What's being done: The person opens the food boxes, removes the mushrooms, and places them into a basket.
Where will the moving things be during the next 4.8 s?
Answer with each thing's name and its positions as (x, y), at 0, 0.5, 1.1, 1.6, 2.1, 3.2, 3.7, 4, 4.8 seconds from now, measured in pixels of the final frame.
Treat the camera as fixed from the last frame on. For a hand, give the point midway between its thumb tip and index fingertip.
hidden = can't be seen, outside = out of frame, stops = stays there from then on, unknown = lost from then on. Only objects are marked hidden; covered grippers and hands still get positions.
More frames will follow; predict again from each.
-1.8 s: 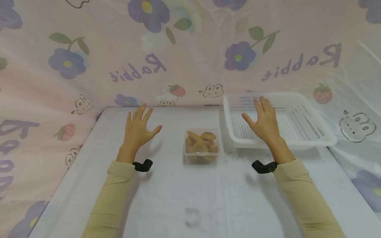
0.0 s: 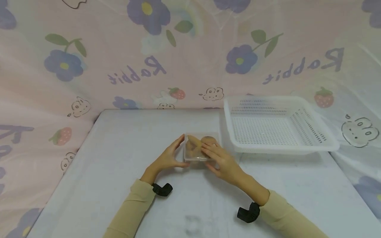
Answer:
left hand: (189, 150) (187, 149) (184, 148) (184, 148) (185, 148) (181, 141) stops
right hand: (206, 158) (200, 158) (196, 155) (195, 156) (195, 156) (199, 149) (213, 151) (216, 155) (214, 138)

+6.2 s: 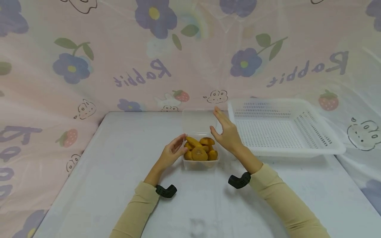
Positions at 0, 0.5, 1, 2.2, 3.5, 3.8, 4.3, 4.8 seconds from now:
yellow-brown mushroom: (199, 154) (199, 154) (199, 154) (199, 154) (199, 153) (200, 153) (202, 149) (208, 143)
right hand: (214, 119) (213, 115) (211, 114) (205, 146) (199, 154) (199, 153) (202, 147) (210, 140)

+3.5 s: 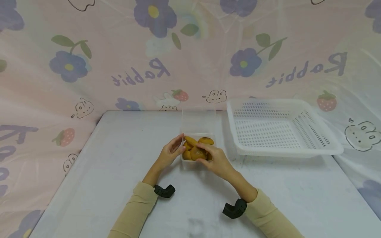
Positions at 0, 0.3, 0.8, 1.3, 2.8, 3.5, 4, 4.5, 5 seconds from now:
yellow-brown mushroom: (198, 153) (198, 153) (201, 149) (207, 143) (250, 126) (248, 142) stops
right hand: (198, 154) (198, 153) (201, 147) (209, 140) (257, 120) (254, 124) (243, 129) (224, 140) (212, 147)

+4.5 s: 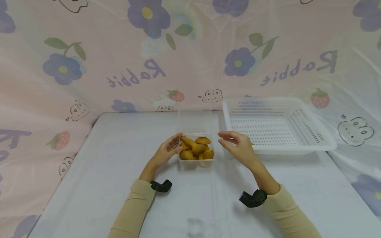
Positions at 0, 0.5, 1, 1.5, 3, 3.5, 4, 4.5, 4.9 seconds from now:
long-stemmed yellow mushroom: (193, 145) (193, 145) (193, 145) (192, 144) (195, 143) (198, 139) (205, 133) (217, 126) (228, 121)
right hand: (221, 139) (208, 146) (200, 148) (200, 149) (202, 148) (207, 144) (214, 139) (226, 132) (237, 126)

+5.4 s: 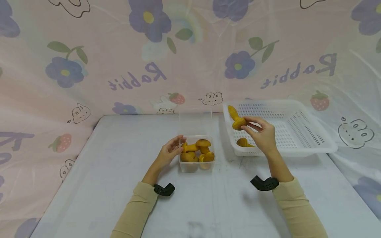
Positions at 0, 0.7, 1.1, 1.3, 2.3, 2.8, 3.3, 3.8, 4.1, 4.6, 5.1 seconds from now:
long-stemmed yellow mushroom: (236, 118) (238, 123) (238, 129) (244, 129) stops
right hand: (246, 123) (246, 125) (247, 125) (247, 125) (233, 133) (221, 142) (207, 153) (195, 156) (190, 157) (187, 157) (187, 157)

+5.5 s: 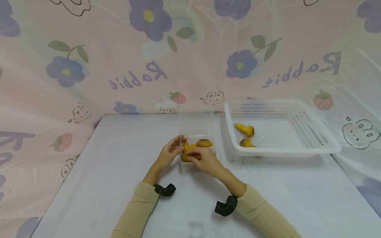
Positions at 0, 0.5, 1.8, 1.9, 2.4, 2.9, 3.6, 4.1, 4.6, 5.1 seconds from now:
brown-capped mushroom: (188, 157) (191, 155) (197, 151) (199, 150) (206, 143) (216, 138) (235, 130) (247, 128) (255, 128) (263, 130)
right hand: (188, 158) (191, 153) (198, 151) (199, 151) (207, 145) (219, 139) (238, 129) (250, 126) (258, 126) (265, 128)

